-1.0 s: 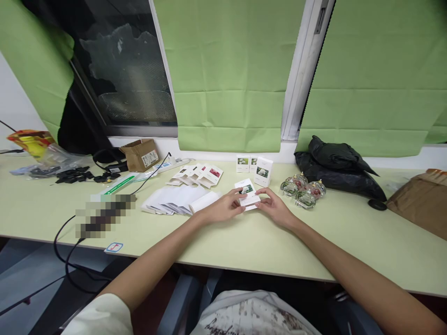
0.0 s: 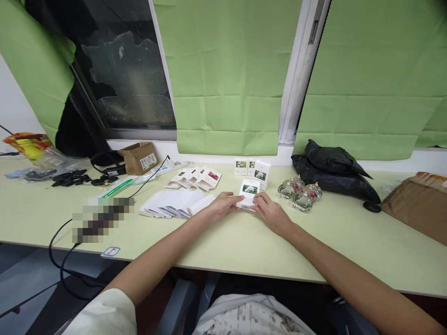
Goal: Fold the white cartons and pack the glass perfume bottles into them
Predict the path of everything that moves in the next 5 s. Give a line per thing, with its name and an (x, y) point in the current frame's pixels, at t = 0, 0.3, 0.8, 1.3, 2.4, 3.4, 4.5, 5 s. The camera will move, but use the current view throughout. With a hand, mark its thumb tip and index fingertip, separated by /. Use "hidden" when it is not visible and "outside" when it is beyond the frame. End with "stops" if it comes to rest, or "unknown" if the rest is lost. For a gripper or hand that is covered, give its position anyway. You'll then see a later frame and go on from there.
white carton with green flower picture: (248, 194) (240, 175) stops
round glass perfume bottle with green label: (286, 191) (286, 191) (286, 191) (286, 191) (260, 207) stops
left hand: (246, 196)/(238, 192) (238, 184)/(233, 176) (239, 186)/(234, 173) (232, 212)/(238, 207) (260, 210)/(258, 203) stops
right hand: (253, 207)/(253, 205) (272, 189)/(271, 184) (298, 182)/(298, 182) (288, 182)/(289, 183) (270, 194)/(269, 191) (284, 189)/(282, 186) (264, 198)/(262, 202) (263, 198)/(263, 203)

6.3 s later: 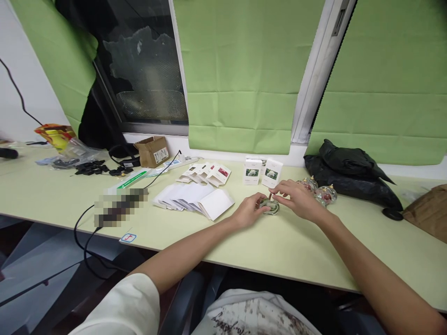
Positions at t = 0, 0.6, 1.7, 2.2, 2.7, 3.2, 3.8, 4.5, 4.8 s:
white carton with green flower picture: (252, 172) (253, 173) (271, 194) (264, 198) (265, 201) (264, 202) (264, 202) (264, 204) (264, 208)
round glass perfume bottle with green label: (270, 206) (272, 210) (273, 178) (270, 179) (266, 188) hidden hidden hidden hidden
left hand: (271, 208)/(268, 201) (261, 192)/(255, 174) (262, 200)/(265, 196) (260, 197)/(257, 187) (268, 205)/(263, 199) (268, 205)/(264, 197) (262, 201)/(251, 188) (273, 225)/(269, 194) (270, 229)/(271, 197)
right hand: (275, 196)/(270, 195) (273, 202)/(271, 196) (281, 178)/(280, 171) (273, 183)/(276, 175) (273, 188)/(271, 185) (272, 188)/(268, 185) (277, 194)/(275, 186) (283, 200)/(279, 194) (286, 202)/(281, 199)

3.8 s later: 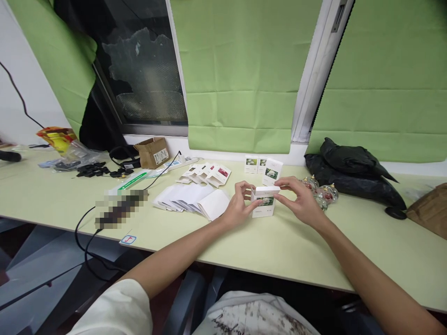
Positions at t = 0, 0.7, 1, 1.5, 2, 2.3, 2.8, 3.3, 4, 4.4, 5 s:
white carton with green flower picture: (263, 203) (264, 205) (264, 209) (267, 208) (266, 206) (268, 206) (267, 204) (251, 184) stops
round glass perfume bottle with green label: hidden hidden hidden (269, 205) hidden hidden hidden (280, 200) (272, 199) stops
white cardboard insert: (214, 204) (214, 204) (214, 204) (214, 204) (214, 204) (214, 204) (214, 204) (214, 204) (226, 207) (244, 209) (258, 223)
left hand: (262, 202)/(251, 188) (273, 226)/(269, 194) (270, 230)/(270, 197) (271, 231)/(265, 196) (268, 227)/(272, 196) (265, 223)/(268, 198) (262, 220)/(266, 195) (241, 192)/(248, 175) (235, 213)/(225, 196) (241, 216)/(245, 205) (256, 213)/(250, 200)
right hand: (277, 195)/(274, 186) (283, 201)/(279, 194) (286, 202)/(281, 199) (285, 204)/(279, 199) (279, 204)/(275, 201) (275, 207)/(271, 204) (274, 205)/(270, 204) (289, 192)/(290, 194) (285, 205)/(286, 204) (279, 206)/(276, 204) (263, 219)/(260, 223)

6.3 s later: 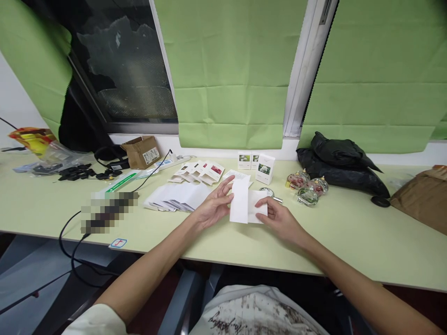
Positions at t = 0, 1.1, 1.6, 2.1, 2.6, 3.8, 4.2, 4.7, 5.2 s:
white carton with green flower picture: (239, 176) (239, 176) (245, 185) (247, 197) (249, 204) (257, 209) stops
white cardboard insert: (248, 203) (264, 199) (272, 191) (269, 169) (255, 170) (271, 198) (272, 200) (271, 196) (257, 200)
left hand: (237, 196)/(236, 177) (239, 192)/(244, 170) (243, 195)/(243, 179) (252, 204)/(249, 184) (252, 211)/(251, 190) (239, 215)/(245, 208) (238, 212)/(243, 209) (240, 214)/(245, 208) (241, 215)/(245, 209)
right hand: (257, 218)/(257, 208) (266, 202)/(267, 194) (272, 196)/(274, 186) (272, 174)/(275, 165) (258, 177)/(258, 166) (273, 205)/(270, 203) (271, 206)/(265, 203) (272, 202)/(266, 199) (264, 203)/(262, 202)

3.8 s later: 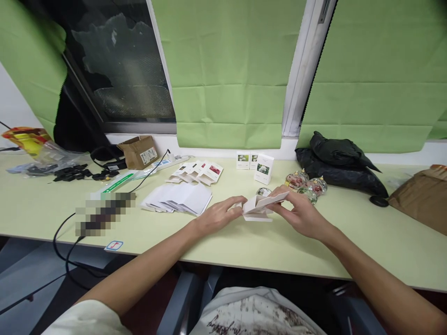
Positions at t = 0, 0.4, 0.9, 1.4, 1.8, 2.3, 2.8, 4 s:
white carton with green flower picture: (256, 211) (252, 210) (254, 208) (255, 211) (256, 214) (254, 215) (254, 204) (245, 204)
white cardboard insert: (269, 201) (270, 203) (269, 199) (256, 203) (254, 210) (254, 208) hidden hidden
left hand: (238, 215)/(244, 209) (237, 213)/(241, 210) (238, 214)/(244, 209) (240, 216)/(243, 210) (241, 217)/(241, 216) (241, 215)/(247, 209) (242, 214)/(248, 203) (253, 223)/(250, 191)
right hand: (272, 205)/(269, 203) (270, 207)/(264, 204) (271, 203)/(265, 199) (263, 204)/(261, 203) (263, 208)/(259, 210) (262, 220)/(256, 213) (275, 200)/(277, 196) (267, 214)/(259, 187)

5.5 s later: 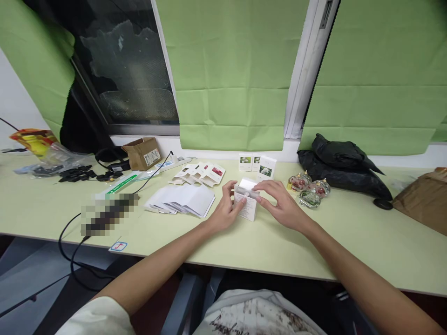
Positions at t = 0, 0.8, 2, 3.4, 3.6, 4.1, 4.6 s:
white carton with green flower picture: (246, 201) (247, 204) (247, 205) (246, 165) stops
white cardboard insert: (202, 201) (202, 201) (202, 201) (202, 201) (202, 201) (202, 201) (224, 209)
left hand: (244, 200)/(237, 183) (240, 198)/(241, 198) (242, 201)/(240, 192) (244, 165)/(243, 155) (262, 179)/(257, 165) (254, 187)/(250, 175) (222, 213)/(222, 202)
right hand: (260, 198)/(254, 192) (259, 197)/(261, 187) (257, 205)/(255, 197) (283, 176)/(279, 170) (274, 171)/(276, 158) (269, 170)/(268, 166) (267, 175)/(266, 170)

